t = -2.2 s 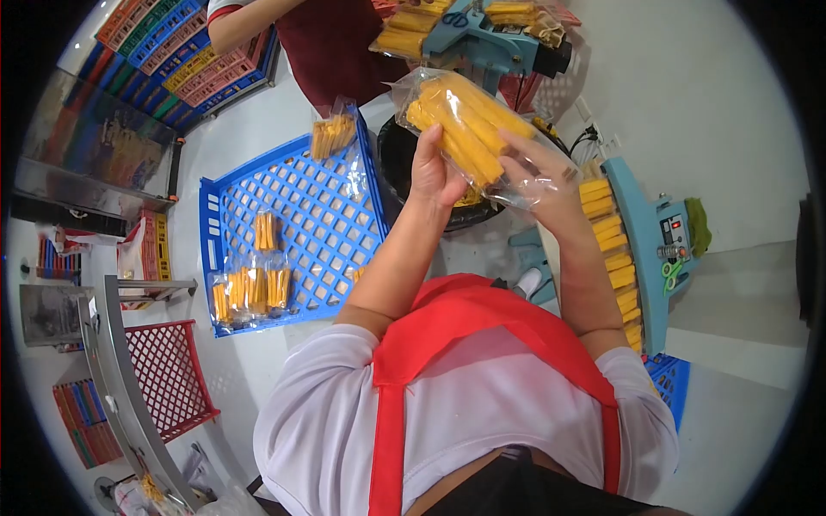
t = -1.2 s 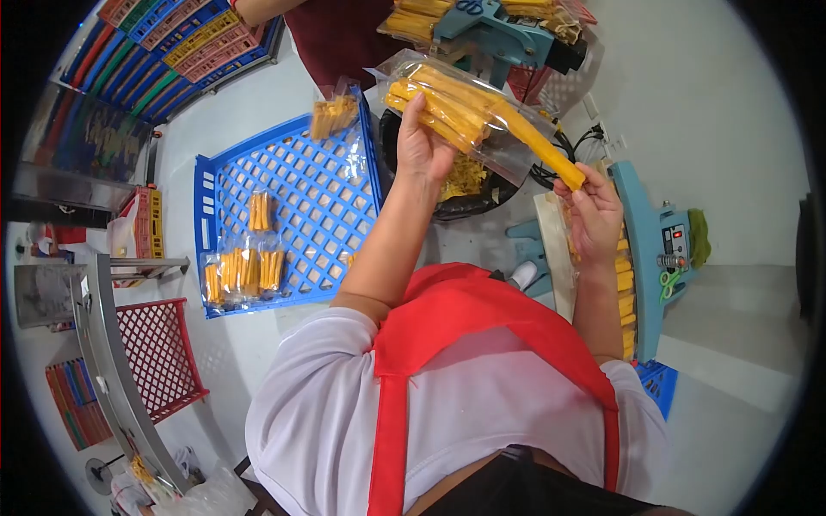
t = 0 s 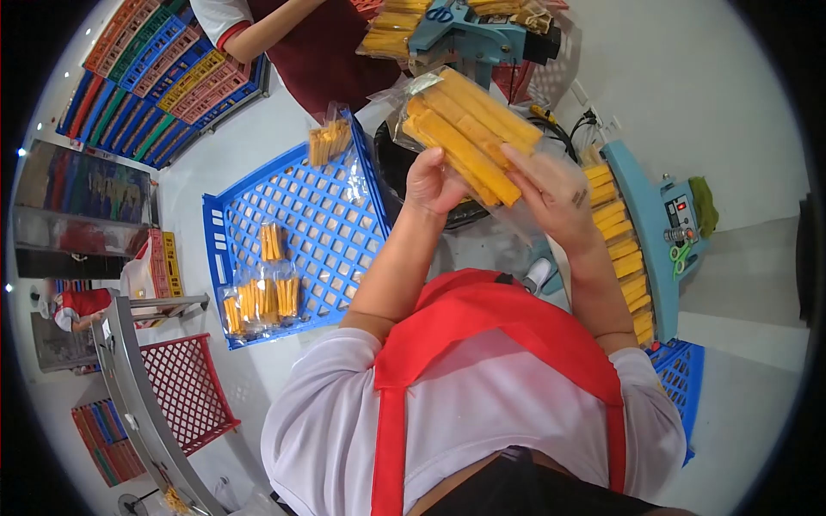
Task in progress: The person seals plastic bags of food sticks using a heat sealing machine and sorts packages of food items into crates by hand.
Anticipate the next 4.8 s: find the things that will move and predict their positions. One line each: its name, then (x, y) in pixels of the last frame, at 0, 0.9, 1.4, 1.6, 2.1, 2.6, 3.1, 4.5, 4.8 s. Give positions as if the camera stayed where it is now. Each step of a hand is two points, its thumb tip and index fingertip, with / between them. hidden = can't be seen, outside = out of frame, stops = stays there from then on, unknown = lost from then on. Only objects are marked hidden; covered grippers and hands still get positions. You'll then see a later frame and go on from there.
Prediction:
clear bag of yellow food sticks: (470, 137) (444, 123) (453, 128) (468, 136) (461, 135) (459, 140) (454, 136) (444, 138) (397, 111)
left hand: (436, 152)/(461, 114) (400, 132)/(421, 97) (426, 116)/(448, 103) (449, 121)/(465, 111) (388, 132)/(442, 98) (401, 132)/(456, 104) (393, 132)/(433, 97) (460, 166)/(392, 107) (417, 139)/(374, 95)
right hand: (519, 178)/(509, 149) (535, 179)/(525, 178) (516, 178)/(512, 154) (511, 179)/(505, 145) (523, 170)/(521, 138) (521, 199)/(519, 164) (553, 175)/(542, 174) (420, 102)/(424, 99) (509, 63)/(490, 61)

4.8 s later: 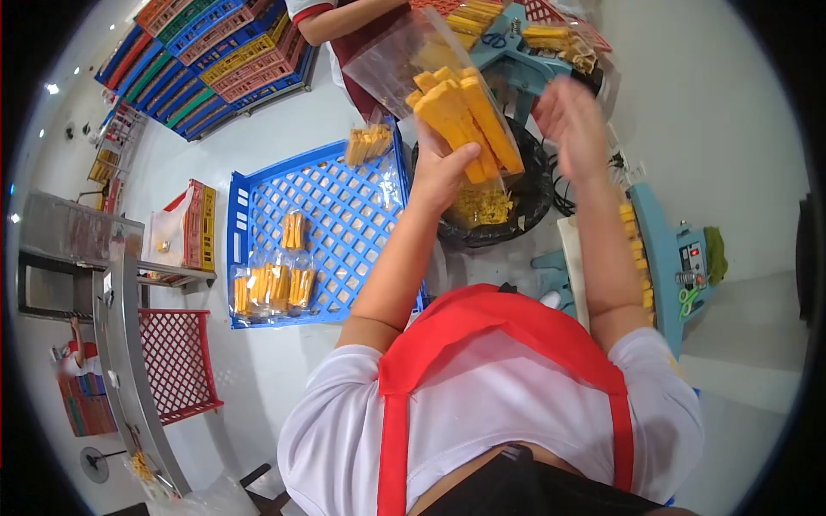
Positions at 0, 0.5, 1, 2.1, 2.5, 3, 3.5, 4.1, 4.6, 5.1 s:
clear bag of yellow food sticks: (462, 119) (459, 106) (454, 121) (505, 166) (524, 196) (509, 190) (495, 172) (484, 194) (413, 220) (379, 269)
left hand: (478, 147)/(442, 100) (465, 122)/(451, 87) (428, 130)/(442, 94) (523, 212)/(447, 115) (518, 229)/(479, 137) (505, 244)/(505, 170) (453, 161)/(502, 151) (452, 154)/(500, 151) (381, 248)/(413, 229) (379, 263)/(381, 260)
right hand: (564, 95)/(547, 91) (508, 122)/(473, 126) (509, 130)/(463, 137) (546, 152)/(504, 116) (542, 177)/(524, 152) (552, 190)/(531, 144) (502, 138)/(476, 144) (511, 118)/(477, 124) (448, 189)/(448, 193) (406, 275)/(406, 277)

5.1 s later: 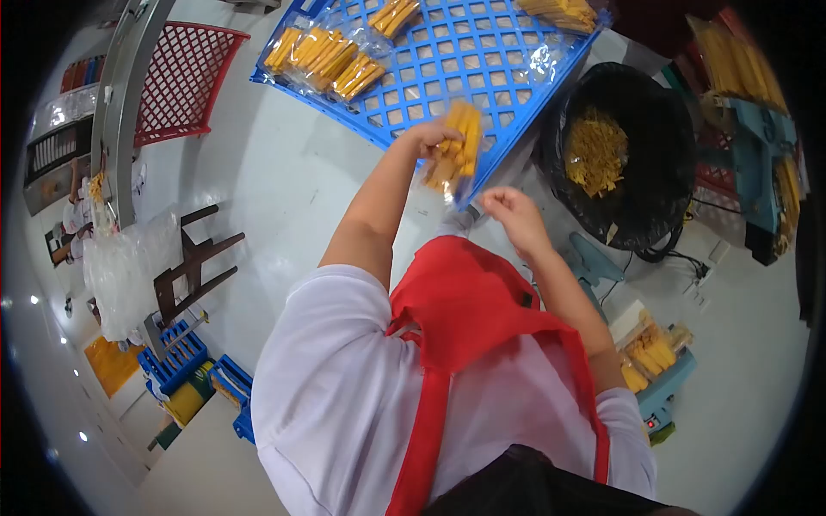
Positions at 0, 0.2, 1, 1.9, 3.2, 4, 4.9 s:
clear bag of yellow food sticks: (460, 142) (475, 157) (482, 143) stops
clear bag of yellow food sticks: (394, 15) (394, 15) (394, 15) (406, 13) (709, 426) (721, 421) (724, 416)
left hand: (465, 138)/(469, 133) (475, 164)/(473, 160) (403, 46)/(385, 42) (400, 22)/(395, 15) unknown
right hand: (487, 202)/(484, 200) (506, 220)/(502, 219) (518, 225)/(514, 223) (520, 229)/(514, 228) (683, 437)/(698, 413) (682, 453)/(712, 411) (664, 486)/(700, 471)

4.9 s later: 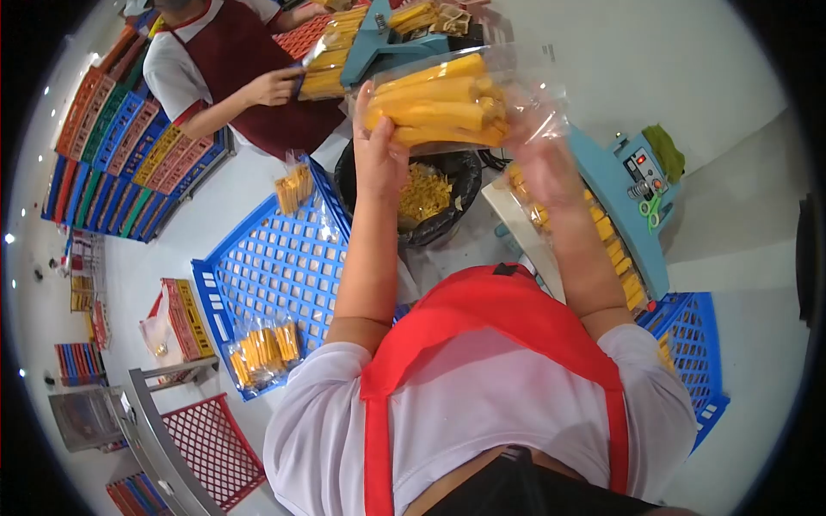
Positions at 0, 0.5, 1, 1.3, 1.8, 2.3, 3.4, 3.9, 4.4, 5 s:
clear bag of yellow food sticks: (439, 106) (434, 105) (418, 117) (416, 124) (422, 124) (429, 125) (381, 114) (379, 121) (391, 125) (390, 130)
yellow food stick: hidden hidden hidden hidden hidden hidden (468, 108) (436, 108) (422, 112) hidden
left hand: (390, 118)/(372, 85) (355, 92)/(384, 72) (353, 130)/(390, 94) (347, 136)/(384, 100) (365, 129)/(399, 100) (371, 130)/(404, 102) (313, 132)/(352, 94) (319, 125)/(353, 85) (340, 123)/(365, 91) (356, 128)/(376, 103)
right hand: (537, 138)/(533, 88) (515, 131)/(522, 82) (476, 128)/(472, 91) (491, 120)/(487, 99) (480, 156)/(468, 120) (480, 160)/(469, 135) (524, 134)/(508, 122) (490, 136)/(478, 121) (467, 147)/(459, 128) (456, 141)/(448, 125)

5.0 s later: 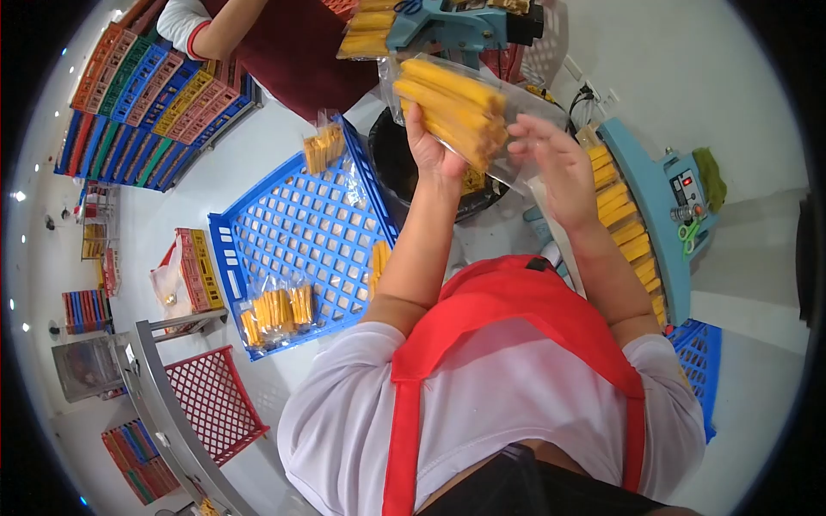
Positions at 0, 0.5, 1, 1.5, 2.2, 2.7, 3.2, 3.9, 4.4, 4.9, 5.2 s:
clear bag of yellow food sticks: (452, 111) (523, 98) (494, 117) (424, 106) (421, 157) (360, 125) (379, 125) (391, 166) (451, 170) (469, 165) (456, 207)
left hand: (414, 104)/(437, 77) (443, 140)/(436, 129) (513, 150)/(432, 77) (453, 158)/(343, 81) (441, 210)/(314, 128) (306, 186)/(321, 120) (364, 157)/(325, 110) (422, 228)/(401, 151) (393, 157)/(455, 143) (413, 147)/(472, 138) (415, 173)/(467, 176)
right hand: (532, 143)/(524, 121) (515, 68)/(505, 65) (487, 73)/(493, 68) (502, 77)/(459, 85) (457, 107)/(407, 123) (439, 113)/(430, 90) (443, 119)/(403, 120) (440, 169)/(403, 100) (454, 126)/(425, 136) (477, 116)/(448, 125) (487, 105)/(442, 107)

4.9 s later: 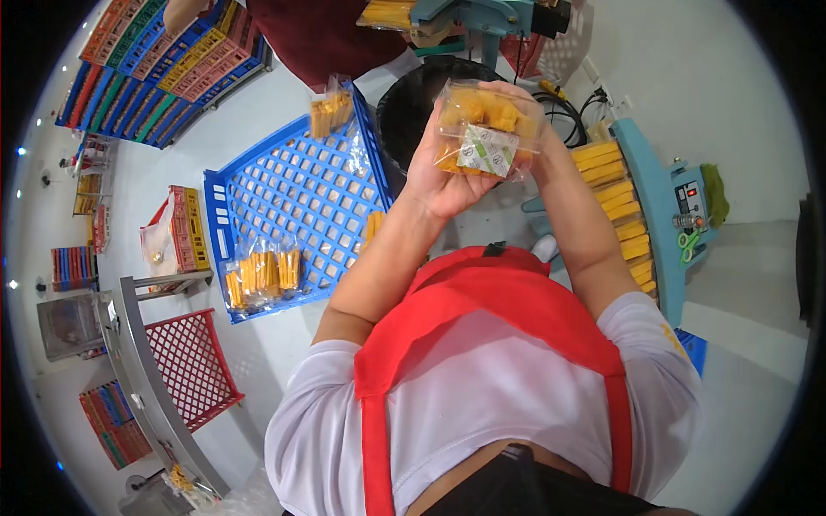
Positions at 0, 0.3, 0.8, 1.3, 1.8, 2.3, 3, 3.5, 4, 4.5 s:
clear bag of yellow food sticks: (487, 130) (469, 171) (374, 179) (320, 251) (358, 266) stops
clear bag of yellow food sticks: (289, 268) (289, 268) (289, 268) (289, 268) (289, 268) (289, 268) (289, 268) (284, 271) (261, 239) (331, 65)
left hand: (433, 103)/(495, 102) (430, 131)/(482, 141) (345, 214)/(387, 188) (316, 257)/(321, 251) (357, 276)/(359, 268) (316, 240)/(299, 238) (299, 244)/(295, 238) (290, 255)/(280, 256) (253, 234)/(248, 228) (235, 107)/(261, 68)
right hand: (501, 83)/(471, 87) (515, 71)/(468, 69) (397, 187)/(394, 192) (362, 270)/(359, 273) (434, 263)/(433, 264) (440, 251)/(438, 253) (462, 194)/(462, 188) (441, 144)/(423, 133) (520, 95)/(489, 61) (493, 52)/(468, 59)

